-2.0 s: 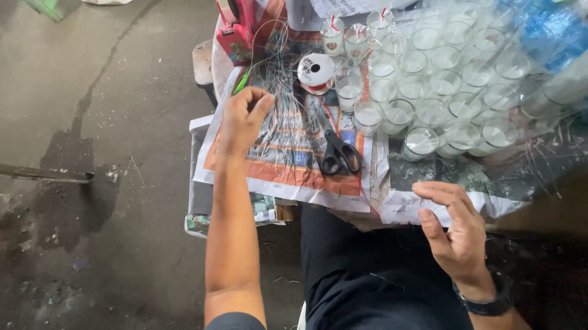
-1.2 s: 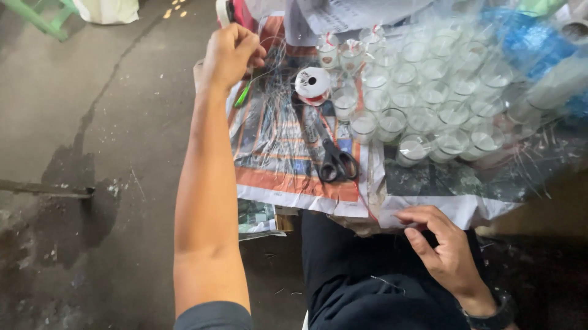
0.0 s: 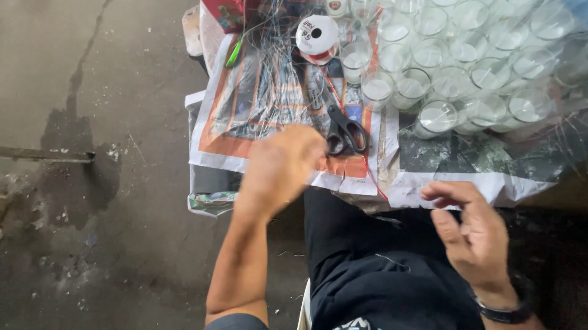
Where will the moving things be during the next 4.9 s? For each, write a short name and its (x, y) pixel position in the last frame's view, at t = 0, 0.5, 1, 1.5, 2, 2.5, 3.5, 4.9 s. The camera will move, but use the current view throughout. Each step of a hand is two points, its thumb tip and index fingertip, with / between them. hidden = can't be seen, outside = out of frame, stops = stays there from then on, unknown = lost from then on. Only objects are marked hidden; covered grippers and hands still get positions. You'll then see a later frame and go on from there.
glass candle in clear wrapper: (435, 119) (435, 119) (435, 119) (435, 119) (435, 119) (435, 119) (438, 170) (435, 168)
thin silver string: hidden hidden (292, 70) (341, 98) (353, 149) (357, 224) (369, 169) (374, 175)
left hand: (317, 151)/(318, 150) (306, 101)/(307, 105) (287, 61)/(285, 70) (327, 80)/(316, 83) (306, 144)/(311, 133) (340, 173)/(354, 197) (426, 179)/(431, 146) (424, 170)/(425, 169)
right hand: (439, 208)/(430, 189) (457, 216)/(448, 198) (454, 209)/(444, 192) (374, 118)/(361, 110) (400, 149)/(393, 147) (480, 155)/(471, 145) (430, 186)/(459, 139) (421, 189)/(432, 150)

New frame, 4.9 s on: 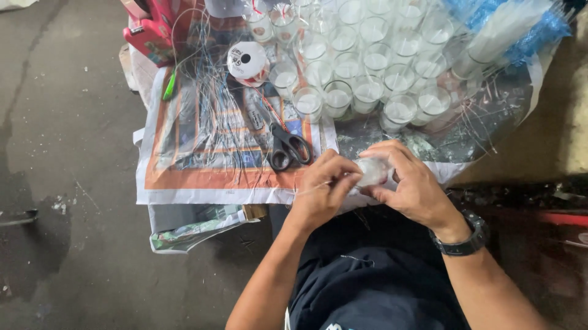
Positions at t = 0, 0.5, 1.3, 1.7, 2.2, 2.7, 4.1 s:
glass candle in clear wrapper: (371, 171) (363, 171) (369, 170) (370, 171) (370, 170) (367, 175) (369, 228)
thin silver string: (317, 187) (328, 185) (328, 190) (332, 195) (334, 191) (335, 196) (305, 157)
left hand: (360, 174)/(360, 173) (359, 176)/(358, 156) (365, 170)/(361, 169) (362, 170)/(362, 164) (364, 166)/(363, 165) (360, 174)/(363, 168) (337, 151)/(359, 144)
right hand: (362, 192)/(364, 155) (363, 171)/(359, 157) (377, 164)/(375, 149) (377, 162)/(372, 160) (375, 164)/(376, 158) (369, 164)/(363, 157) (383, 231)/(366, 226)

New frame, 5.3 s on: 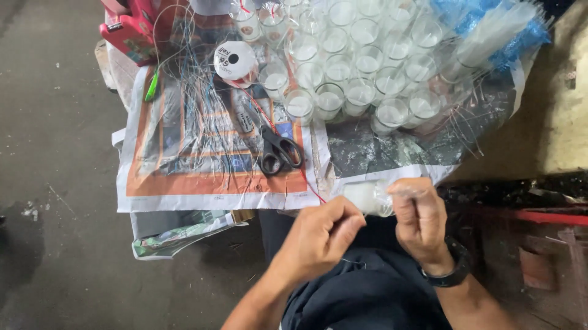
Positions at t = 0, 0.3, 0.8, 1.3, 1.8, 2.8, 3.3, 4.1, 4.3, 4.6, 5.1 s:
glass candle in clear wrapper: (369, 197) (358, 218) (396, 163) (401, 152) (361, 169) (366, 166) (364, 166) (367, 173) stops
thin silver string: (372, 215) (384, 210) (405, 201) (397, 207) (377, 199) (363, 183) (358, 178) (350, 169) (356, 170) (370, 196) (365, 160)
left hand: (360, 219)/(356, 230) (356, 230)/(369, 216) (386, 219)/(392, 214) (389, 219)/(388, 222) (367, 206)/(375, 222) (360, 191)/(355, 201) (367, 200)/(364, 210) (365, 168)/(364, 159) (362, 164)/(363, 165) (354, 176)/(361, 179) (363, 155)/(364, 160)
right hand: (403, 196)/(394, 191) (398, 201)/(385, 206) (438, 175)/(431, 177) (441, 164)/(435, 178) (380, 162)/(376, 165) (364, 155)/(362, 160) (372, 188)/(360, 185) (361, 164)/(365, 166) (359, 163)/(363, 165) (369, 155)/(366, 159) (366, 157)/(366, 160)

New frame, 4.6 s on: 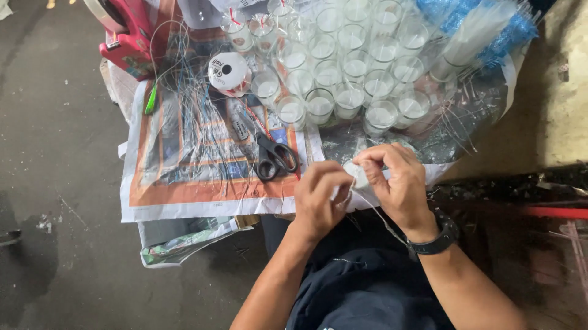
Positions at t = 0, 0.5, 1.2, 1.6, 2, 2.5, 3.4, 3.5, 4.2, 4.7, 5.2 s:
thin silver string: (363, 197) (357, 163) (374, 151) (357, 163) (355, 165) (360, 184) (347, 161) (349, 170) (365, 210) (352, 166) (354, 169)
left hand: (348, 178)/(354, 181) (354, 158)/(356, 162) (358, 155)/(352, 154) (354, 164)/(355, 167) (349, 159)/(350, 168) (335, 154)/(330, 156) (351, 158)/(347, 157) (350, 152)/(349, 152) (352, 198)/(364, 187) (349, 157)/(349, 149) (348, 164)/(351, 169)
right hand: (360, 157)/(358, 161) (358, 159)/(358, 162) (362, 164)/(363, 166) (360, 160)/(358, 160) (346, 177)/(356, 167) (387, 202)/(380, 210) (366, 184)/(353, 181) (365, 187)/(352, 184) (341, 164)/(342, 171) (360, 164)/(356, 169) (363, 161)/(360, 160)

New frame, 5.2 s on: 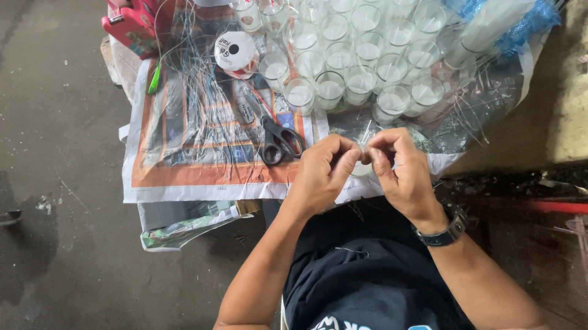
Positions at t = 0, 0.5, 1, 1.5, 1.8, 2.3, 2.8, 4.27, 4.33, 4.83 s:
black-handled scissors: (275, 134) (275, 134) (275, 134) (275, 134) (273, 131) (209, 113) (354, 206) (270, 190) (267, 184) (331, 163)
thin silver string: (364, 154) (362, 153) (360, 161) (341, 156) (341, 156) (341, 156) (341, 156) (325, 161) (331, 165) (365, 160)
left hand: (357, 149)/(360, 155) (357, 150)/(359, 158) (320, 139)/(325, 134) (279, 140)/(274, 123) (276, 159)/(282, 147) (209, 147)/(191, 121) (320, 246)/(324, 233) (279, 219)/(267, 182) (265, 214)/(259, 175) (309, 169)/(320, 147)
right hand: (373, 147)/(369, 146) (358, 158)/(364, 151) (398, 168)/(399, 178) (398, 183)/(401, 185) (407, 184)/(412, 169) (409, 186)/(410, 174) (358, 211)/(341, 210) (333, 161)/(348, 170) (336, 159)/(351, 167) (376, 152)/(376, 153)

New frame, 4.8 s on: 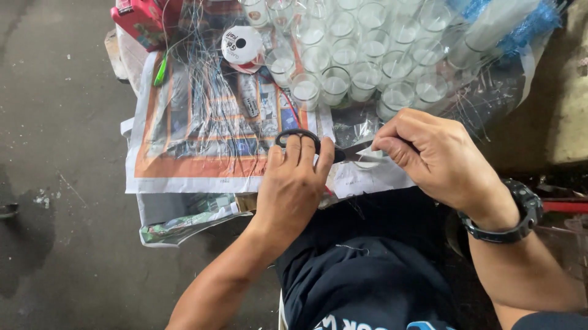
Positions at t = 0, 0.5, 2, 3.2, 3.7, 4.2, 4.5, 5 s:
black-handled scissors: (334, 153) (253, 161) (271, 155) stops
thin red ribbon: (292, 110) (292, 110) (371, 108) (305, 138) (307, 134) (306, 130) (303, 137) (299, 137)
white ribbon spool: (242, 47) (242, 47) (249, 57) stops
left hand: (312, 160)/(324, 139) (247, 195)/(241, 175) (361, 106)/(351, 111) (363, 156)/(363, 154) (364, 148)/(365, 146) (365, 139)/(363, 139) (359, 139)/(361, 145) (361, 146)/(358, 146)

